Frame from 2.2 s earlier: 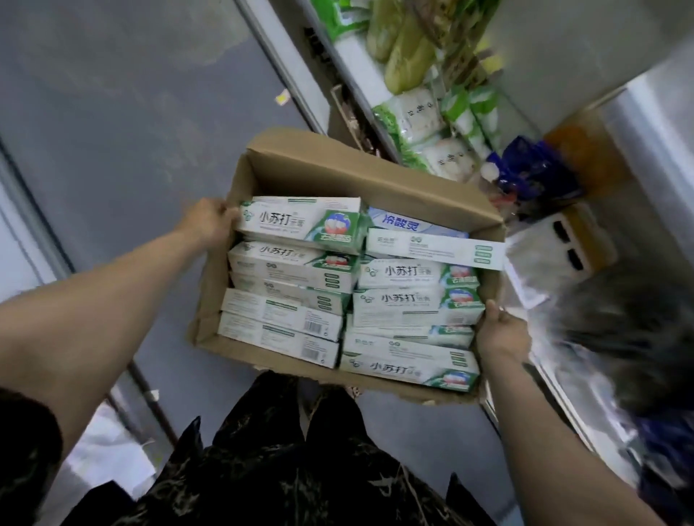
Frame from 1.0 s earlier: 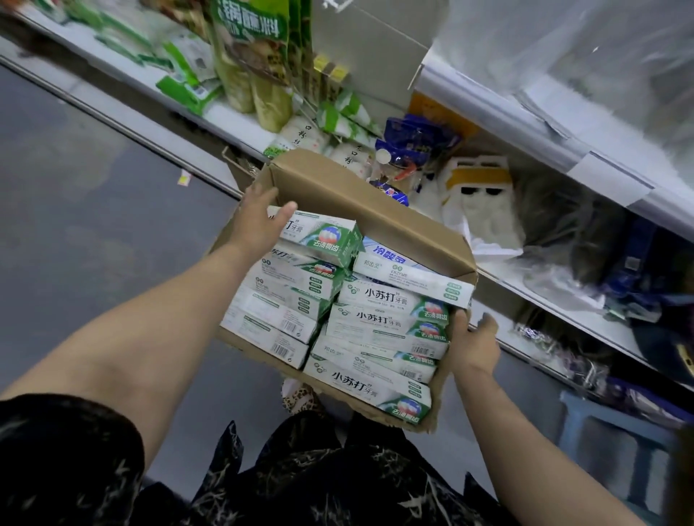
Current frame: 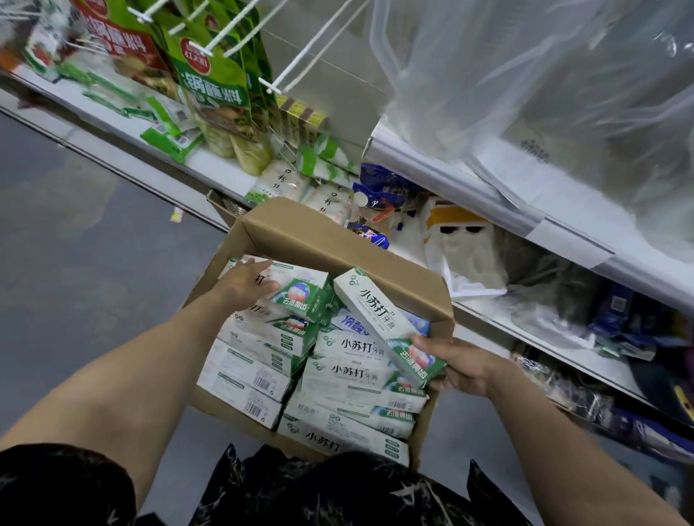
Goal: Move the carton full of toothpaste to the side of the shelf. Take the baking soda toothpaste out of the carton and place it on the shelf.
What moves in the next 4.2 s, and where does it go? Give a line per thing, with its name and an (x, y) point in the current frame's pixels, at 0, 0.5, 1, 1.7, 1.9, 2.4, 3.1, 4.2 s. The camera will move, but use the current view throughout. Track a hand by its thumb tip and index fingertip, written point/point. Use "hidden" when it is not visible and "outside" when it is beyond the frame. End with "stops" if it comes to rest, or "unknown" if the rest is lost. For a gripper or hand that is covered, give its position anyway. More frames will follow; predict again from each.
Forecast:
white and green toothpaste box: (280, 286) (270, 302) (267, 291) (348, 128) outside hidden hidden hidden
white and green toothpaste box: (388, 328) (361, 338) (367, 341) (663, 234) hidden hidden hidden hidden
left hand: (279, 283)/(270, 261) (262, 309)/(269, 277) (252, 303)/(259, 283) (340, 127)/(355, 101) outside unknown
right hand: (413, 347)/(402, 352) (368, 373)/(369, 370) (344, 389)/(343, 379) (469, 351)/(507, 254) unknown

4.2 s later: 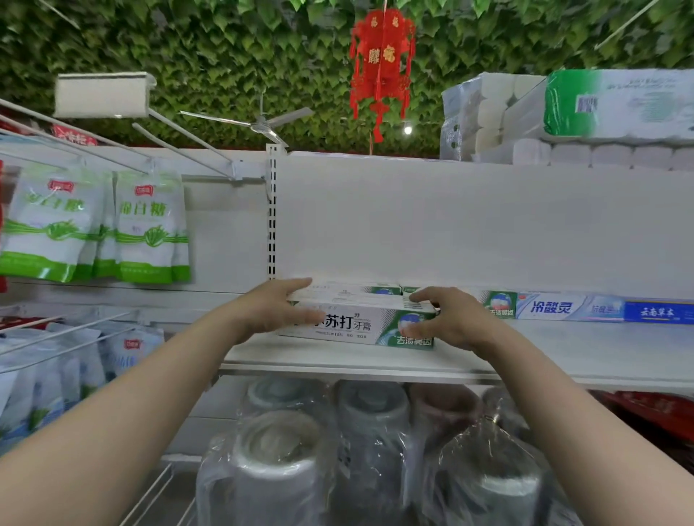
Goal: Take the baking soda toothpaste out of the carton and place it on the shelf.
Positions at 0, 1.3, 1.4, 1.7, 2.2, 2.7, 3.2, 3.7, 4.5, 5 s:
white and green toothpaste box: (358, 323) (348, 310) (345, 311) (345, 304) stops
left hand: (326, 318)/(312, 281) (311, 333)/(282, 288) (298, 356)/(273, 304) (260, 464)/(237, 387) outside outside outside outside outside outside
right hand: (402, 331)/(410, 298) (382, 345)/(396, 294) (370, 367)/(386, 310) (350, 491)/(366, 401) outside outside outside outside outside outside

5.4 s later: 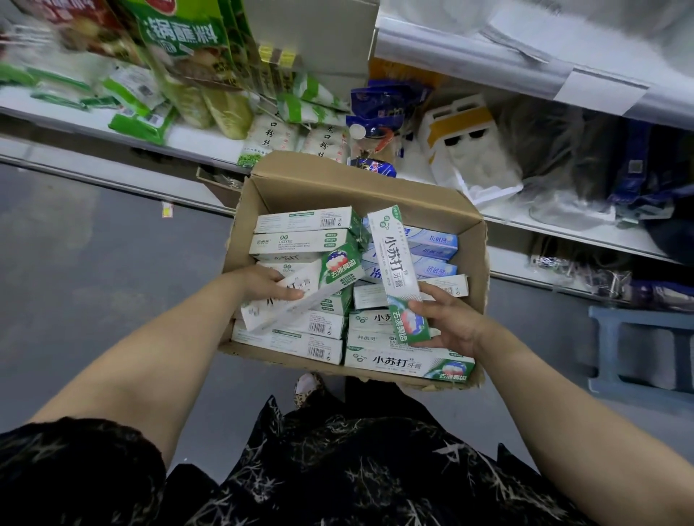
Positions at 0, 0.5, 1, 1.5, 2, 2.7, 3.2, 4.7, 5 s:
white and green toothpaste box: (304, 286) (310, 305) (366, 199) hidden hidden hidden hidden hidden hidden
white and green toothpaste box: (398, 275) (407, 291) (498, 230) hidden hidden hidden hidden hidden hidden
left hand: (309, 296)/(292, 288) (315, 323)/(299, 300) (374, 227)/(360, 197) unknown
right hand: (407, 308)/(407, 289) (411, 330)/(411, 306) (480, 293)/(479, 251) unknown

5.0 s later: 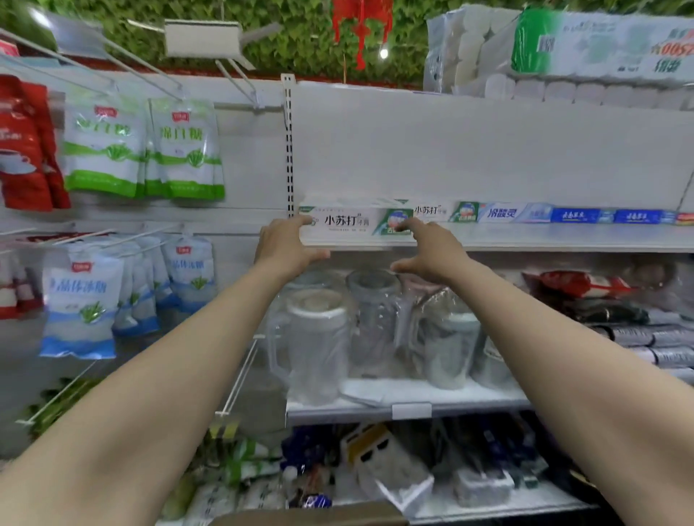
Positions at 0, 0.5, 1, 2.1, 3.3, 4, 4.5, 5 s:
white and green toothpaste box: outside outside outside outside outside outside outside (313, 356)
white and green toothpaste box: outside outside outside outside outside outside outside (429, 348)
left hand: (330, 253)/(310, 220) (307, 410)/(294, 365) outside/(274, 513) outside outside outside outside (318, 357)/(310, 352)
right hand: (390, 268)/(399, 229) (367, 408)/(366, 360) (353, 524)/(352, 475) outside outside outside outside (421, 395)/(422, 379)

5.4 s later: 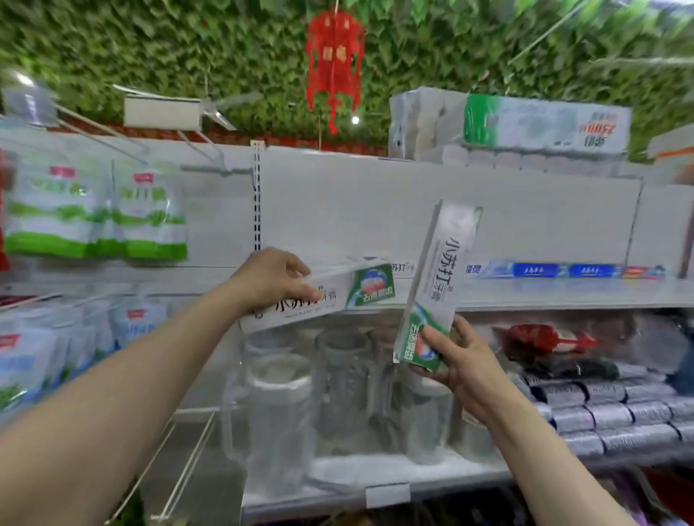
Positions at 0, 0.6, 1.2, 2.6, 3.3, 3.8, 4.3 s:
white and green toothpaste box: (439, 286) (432, 273) (382, 216) (322, 253) stops
left hand: (321, 300)/(309, 276) (327, 288)/(322, 267) (315, 192)/(298, 170) (293, 225)/(261, 210) (263, 318)/(237, 259) (225, 490)/(211, 406) outside
right hand: (420, 337)/(424, 317) (421, 316)/(421, 299) (404, 255)/(402, 234) (365, 238)/(374, 214) (350, 314)/(343, 260) (327, 473)/(324, 405) outside

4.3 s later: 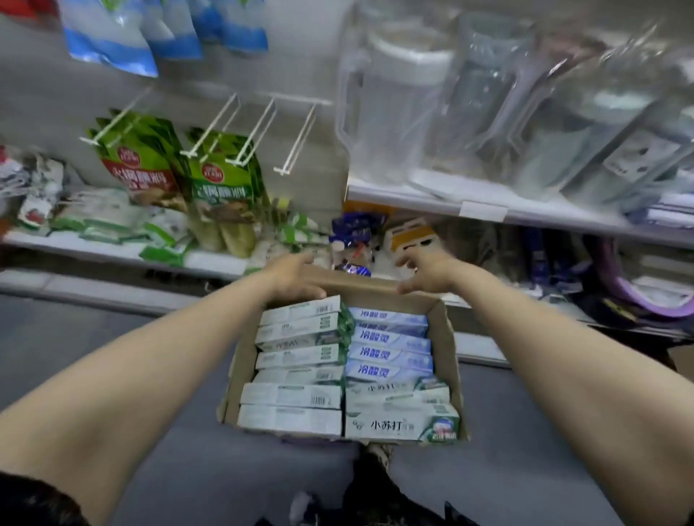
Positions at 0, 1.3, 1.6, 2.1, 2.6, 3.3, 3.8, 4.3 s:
white and green toothpaste box: (299, 329) (314, 331) (369, 330) (382, 322) (389, 278) (511, 133) outside outside
white and green toothpaste box: (300, 310) (300, 310) (300, 310) (303, 314) (307, 309) (356, 191) outside outside
left hand: (328, 294)/(311, 257) (270, 314)/(270, 320) (296, 312)/(287, 316) (306, 325)/(292, 307) (310, 318)/(294, 304) (365, 199)/(345, 174) outside outside
right hand: (390, 292)/(397, 265) (334, 339)/(347, 322) (403, 334)/(399, 350) (422, 339)/(408, 344) (408, 328)/(395, 316) (480, 241)/(478, 204) outside outside

